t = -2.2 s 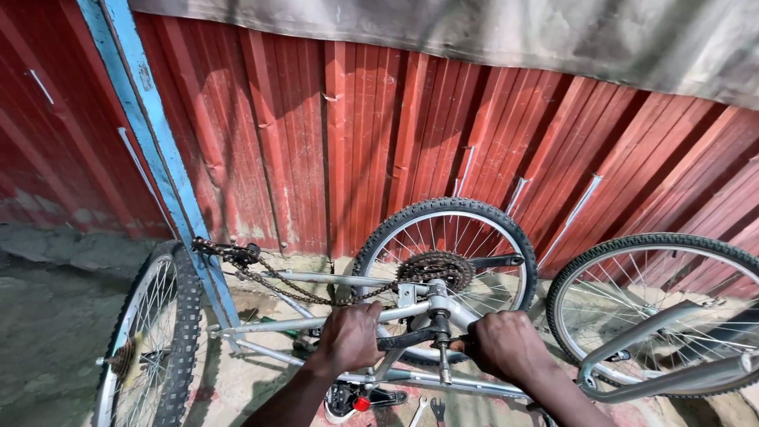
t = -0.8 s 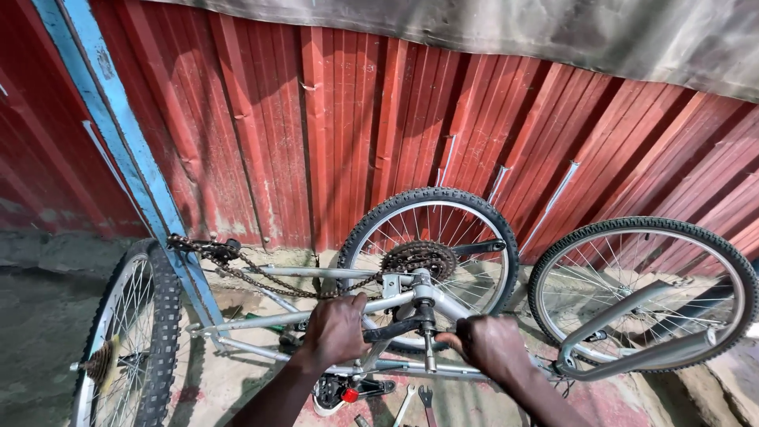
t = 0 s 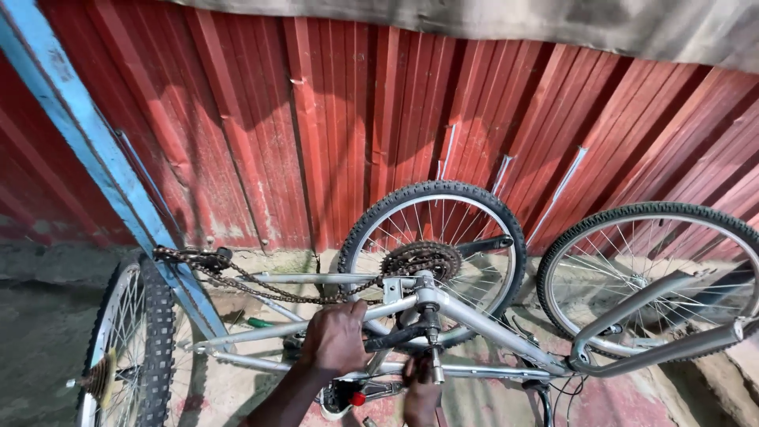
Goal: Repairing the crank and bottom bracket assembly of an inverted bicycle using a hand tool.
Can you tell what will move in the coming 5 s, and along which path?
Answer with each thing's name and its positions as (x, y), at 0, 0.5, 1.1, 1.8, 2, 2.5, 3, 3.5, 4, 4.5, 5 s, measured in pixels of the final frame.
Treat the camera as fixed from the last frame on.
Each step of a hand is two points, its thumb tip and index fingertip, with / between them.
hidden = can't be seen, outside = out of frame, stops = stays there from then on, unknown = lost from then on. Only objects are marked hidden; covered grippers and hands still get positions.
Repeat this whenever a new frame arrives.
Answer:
left hand: (382, 342)/(355, 314) (377, 340)/(348, 316) (375, 337)/(358, 310) (348, 330)/(348, 302) (369, 343)/(352, 309) (380, 343)/(348, 310) (384, 341)/(349, 314) (378, 335)/(357, 306) (364, 353)/(356, 321) (362, 329)/(352, 314) (357, 327)/(356, 297)
right hand: (428, 353)/(411, 366) (438, 343)/(471, 344) (426, 346)/(399, 353) (439, 341)/(454, 348) (449, 326)/(470, 326) (444, 327)/(478, 335) (442, 327)/(479, 336) (427, 343)/(405, 365) (453, 333)/(471, 333) (457, 318)/(471, 326) (422, 354)/(418, 349)

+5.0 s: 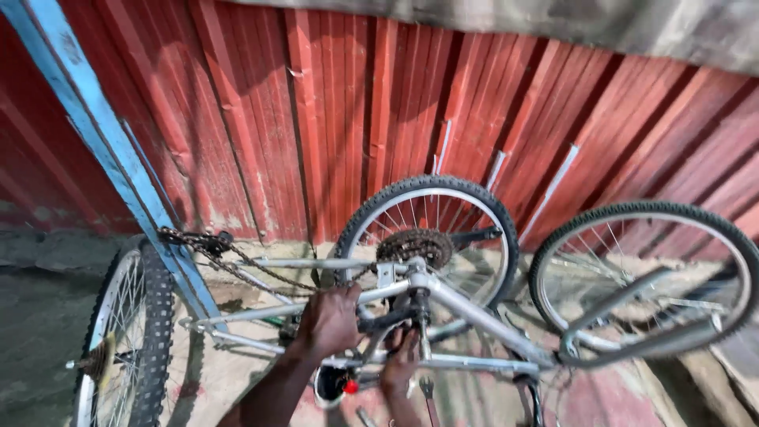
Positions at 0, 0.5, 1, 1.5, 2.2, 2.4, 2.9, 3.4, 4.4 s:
left hand: (350, 318)/(350, 289) (351, 320)/(349, 294) (363, 326)/(351, 300) (346, 324)/(345, 302) (374, 326)/(348, 302) (355, 317)/(356, 296) (359, 330)/(349, 298) (363, 321)/(345, 290) (377, 326)/(349, 292)
right hand: (414, 347)/(411, 342) (432, 327)/(443, 345) (425, 335)/(419, 326) (429, 329)/(451, 341) (434, 313)/(459, 315) (437, 305)/(459, 323) (431, 322)/(455, 323) (424, 318)/(445, 326) (426, 323)/(433, 334)

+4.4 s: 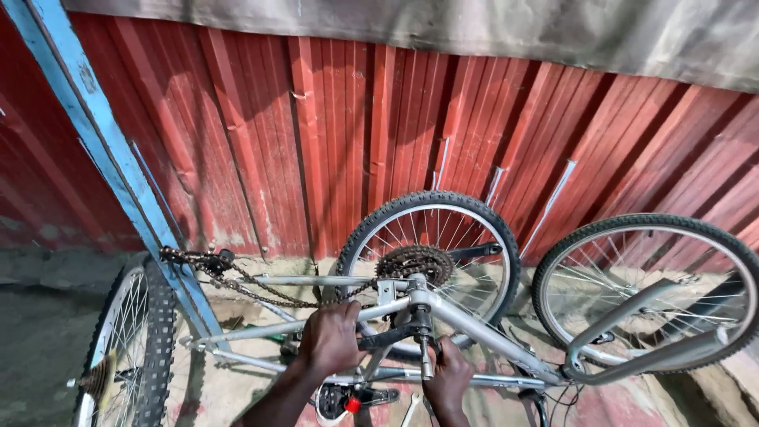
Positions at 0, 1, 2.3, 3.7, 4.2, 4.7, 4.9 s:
left hand: (377, 344)/(348, 308) (377, 349)/(344, 310) (362, 360)/(358, 303) (354, 347)/(354, 297) (349, 347)/(347, 312) (354, 350)/(345, 307) (347, 343)/(349, 301)
right hand: (428, 341)/(436, 353) (428, 356)/(427, 363) (477, 393)/(405, 337) outside/(514, 382) (459, 380)/(448, 368) (417, 378)/(412, 357) (535, 419)/outside

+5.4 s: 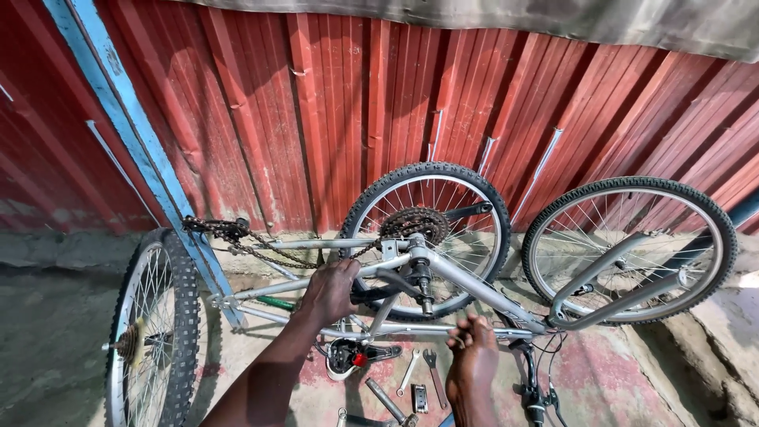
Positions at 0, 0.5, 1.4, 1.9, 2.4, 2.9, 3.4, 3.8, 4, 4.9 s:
left hand: (352, 305)/(352, 272) (352, 309)/(352, 273) (350, 307)/(348, 271) (353, 310)/(350, 272) (354, 314)/(347, 273) (354, 308)/(350, 275) (358, 312)/(348, 274) (358, 316)/(349, 273) (355, 320)/(344, 276) (362, 318)/(346, 276)
right hand: (481, 317)/(469, 314) (414, 302)/(426, 314) (456, 304)/(456, 304) (411, 312)/(427, 313) (527, 306)/(495, 311) (406, 300)/(423, 299) (449, 322)/(426, 325) (485, 314)/(470, 313) (440, 307)/(453, 302) (457, 338)/(442, 344)

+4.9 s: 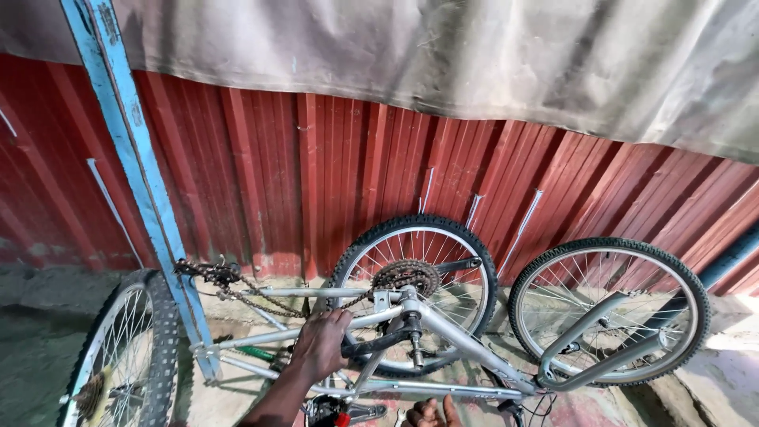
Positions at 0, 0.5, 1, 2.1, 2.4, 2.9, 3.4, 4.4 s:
right hand: (452, 391)/(437, 397) (412, 348)/(429, 350) (462, 362)/(400, 356) (461, 366)/(443, 374) (457, 362)/(446, 362) (407, 348)/(423, 359) (421, 376)/(402, 391) (439, 363)/(402, 353)

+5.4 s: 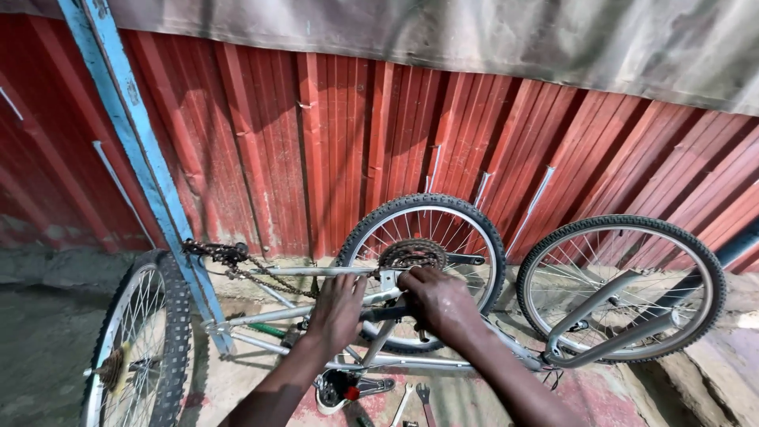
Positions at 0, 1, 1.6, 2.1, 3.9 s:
left hand: (359, 322)/(361, 279) (366, 295)/(355, 308) (374, 312)/(363, 303) (371, 325)/(347, 300) (363, 322)/(348, 309)
right hand: (404, 291)/(408, 289) (437, 296)/(436, 297) (435, 320)/(448, 302) (440, 319)/(448, 297) (437, 326)/(455, 314)

